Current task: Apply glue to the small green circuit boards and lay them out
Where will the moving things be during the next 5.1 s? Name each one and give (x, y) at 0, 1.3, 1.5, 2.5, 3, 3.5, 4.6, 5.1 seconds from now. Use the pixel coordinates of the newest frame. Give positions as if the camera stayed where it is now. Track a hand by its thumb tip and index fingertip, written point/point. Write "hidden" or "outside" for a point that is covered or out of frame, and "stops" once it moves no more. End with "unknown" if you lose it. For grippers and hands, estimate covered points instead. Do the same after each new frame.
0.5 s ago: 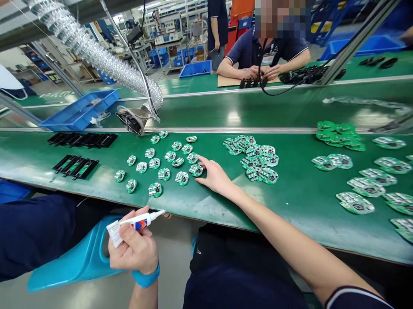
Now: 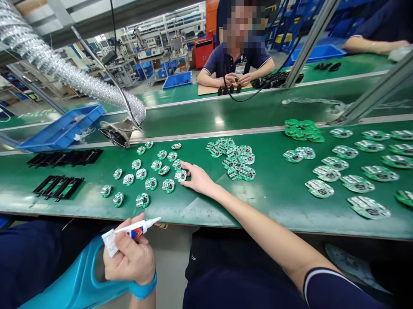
white glue tube: (130, 233) (173, 217) (173, 217) (195, 206) (195, 206) (190, 203) (194, 202) (204, 210)
small green circuit board: (247, 173) (247, 173) (250, 175) (213, 201) (214, 202) (215, 203) (215, 205) (216, 207)
left hand: (120, 227)/(131, 219) (166, 210)/(171, 208) (167, 209)/(172, 207) (191, 202)/(191, 197) (192, 202)/(189, 197) (186, 200)/(187, 195) (193, 198)/(189, 193) (202, 208)/(197, 200)
right hand: (182, 183)/(178, 163) (248, 182)/(252, 163) (248, 181)/(250, 168) (213, 206)/(209, 192) (214, 208)/(210, 194) (214, 209)/(212, 195) (214, 212)/(212, 198) (212, 213)/(212, 199)

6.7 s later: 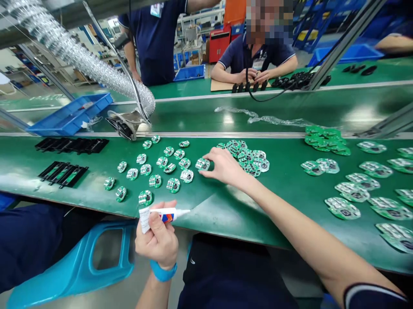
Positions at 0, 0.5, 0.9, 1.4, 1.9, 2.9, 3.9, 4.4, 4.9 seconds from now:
white glue tube: (163, 216) (148, 214) (153, 217) (172, 222) (177, 226) (201, 205) (205, 196) (209, 199) (215, 202)
small green circuit board: (203, 165) (190, 152) stops
small green circuit board: hidden hidden (224, 153) (222, 153) (221, 185) (224, 203) (218, 225) (227, 205) (247, 208)
left hand: (152, 210)/(160, 205) (138, 207)/(146, 206) (145, 208)/(153, 209) (165, 214)/(167, 208) (170, 219)/(171, 211) (197, 201)/(197, 194) (200, 179)/(203, 185) unknown
right hand: (201, 172)/(203, 161) (188, 157)/(190, 143) (214, 148)/(216, 140) (220, 155)/(219, 152) (219, 178)/(218, 178) (224, 212)/(221, 193) (212, 256)/(211, 215) (218, 226)/(226, 193) (241, 227)/(248, 195)

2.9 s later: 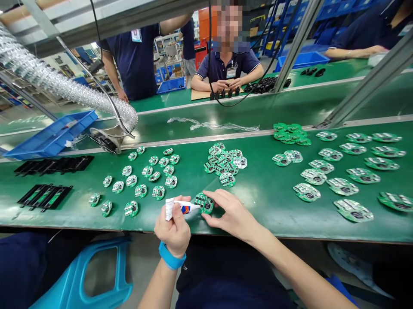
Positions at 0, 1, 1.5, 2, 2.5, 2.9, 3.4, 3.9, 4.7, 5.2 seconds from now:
white glue tube: (181, 208) (182, 198) (185, 200) (188, 201) (193, 205) (190, 201) (194, 201) (196, 208) (171, 212) (105, 233)
small green circuit board: (205, 203) (199, 224) (206, 204) (219, 203) (220, 204) (219, 206) (218, 207) (216, 208) (207, 211) (177, 187)
left hand: (176, 204)/(177, 198) (175, 183)/(181, 188) unknown
right hand: (205, 212)/(200, 194) (192, 254)/(193, 216) (199, 225)/(205, 193) (214, 222)/(218, 192) (216, 222)/(221, 194) (216, 223)/(220, 195) (215, 223)/(218, 195) (213, 225)/(217, 196) (202, 228)/(207, 199) (176, 202)/(177, 180)

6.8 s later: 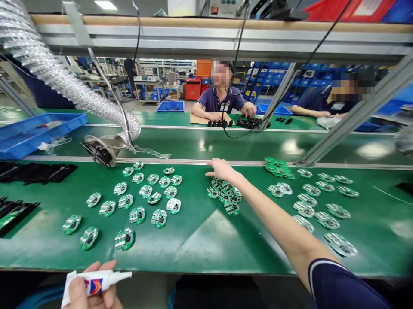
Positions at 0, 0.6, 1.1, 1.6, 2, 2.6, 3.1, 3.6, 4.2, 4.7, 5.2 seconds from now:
white glue tube: (94, 284) (146, 271) (188, 231) (195, 219) (192, 223) (196, 246) (197, 245) (201, 247) (199, 245) (211, 252) (145, 271)
small green circuit board: hidden (218, 171) (215, 235) (212, 245) (213, 251) (215, 243) (215, 245) (214, 247) (212, 248) (212, 251) (205, 243)
left hand: (87, 272)/(97, 270) (139, 258)/(143, 253) (178, 217)/(184, 218) (186, 206)/(192, 208) (180, 209)/(188, 212) (192, 239)/(191, 233) (195, 239)/(191, 233) (197, 242)/(195, 234) (196, 240)/(193, 234) (208, 247)/(202, 238) (128, 266)/(140, 253)
right hand: (206, 174)/(205, 167) (221, 171)/(222, 172) (216, 232)/(212, 221) (211, 265)/(201, 227) (212, 273)/(206, 235) (211, 265)/(209, 229) (210, 265)/(210, 231) (210, 267)/(210, 233) (208, 270)/(209, 233) (208, 266)/(208, 237) (203, 260)/(201, 231)

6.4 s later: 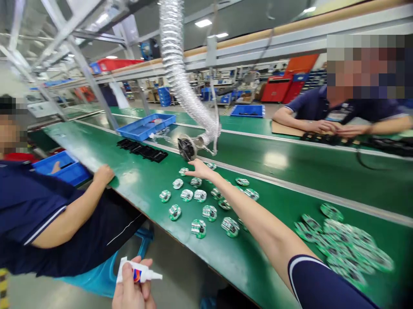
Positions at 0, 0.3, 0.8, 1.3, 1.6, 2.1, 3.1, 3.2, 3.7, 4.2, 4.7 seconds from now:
white glue tube: (137, 273) (169, 250) (243, 253) (262, 269) (274, 274) (306, 279) (309, 284) (309, 284) (313, 301) (297, 289) outside
small green circuit board: (192, 163) (184, 168) stops
small green circuit board: hidden hidden (357, 275) (364, 291) (369, 302) outside outside outside outside outside outside
left hand: (128, 261)/(137, 261) (168, 236)/(171, 240) (238, 238)/(237, 236) (261, 252)/(253, 249) (273, 258)/(264, 254) (302, 264)/(292, 256) (312, 278)/(297, 264) (313, 278)/(294, 262) (313, 295)/(301, 279) (295, 279)/(286, 267) (324, 302)/(316, 287)
right hand: (184, 174)/(186, 164) (255, 197)/(253, 185) (335, 278)/(331, 251) (343, 297)/(332, 262) outside/(338, 271) outside/(343, 303) outside/(341, 308) outside/(342, 308) outside outside/(339, 306) outside/(337, 308)

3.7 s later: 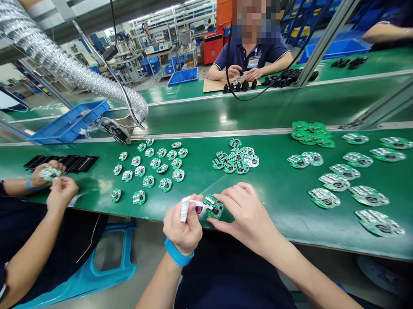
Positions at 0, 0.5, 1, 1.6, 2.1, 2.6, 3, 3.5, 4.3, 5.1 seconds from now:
white glue tube: (195, 207) (187, 205) (198, 208) (142, 218) (76, 271) (79, 260) (137, 214) (154, 228) (171, 218) (182, 206)
small green circuit board: (214, 207) (210, 207) (211, 209) (183, 206) (85, 183) (85, 182) (85, 182) (85, 182) (85, 182) hidden
small green circuit board: hidden hidden hidden hidden hidden hidden (221, 154) (218, 153) (220, 198) (216, 199)
left hand: (192, 204)/(192, 198) (183, 200)/(183, 196) (196, 204)/(193, 198) (126, 214)/(138, 207) (55, 273)/(77, 263) (63, 257)/(83, 250) (127, 206)/(139, 205) (144, 220)/(151, 215) (162, 208)/(170, 206) (174, 197)/(180, 195)
right hand: (209, 212)/(213, 202) (206, 217)/(211, 202) (205, 220)/(211, 204) (195, 216)/(197, 198) (106, 189)/(108, 178) (118, 180)/(119, 167) (220, 160)/(220, 146) (215, 157)/(210, 145) (226, 204)/(210, 186) (218, 210)/(215, 195)

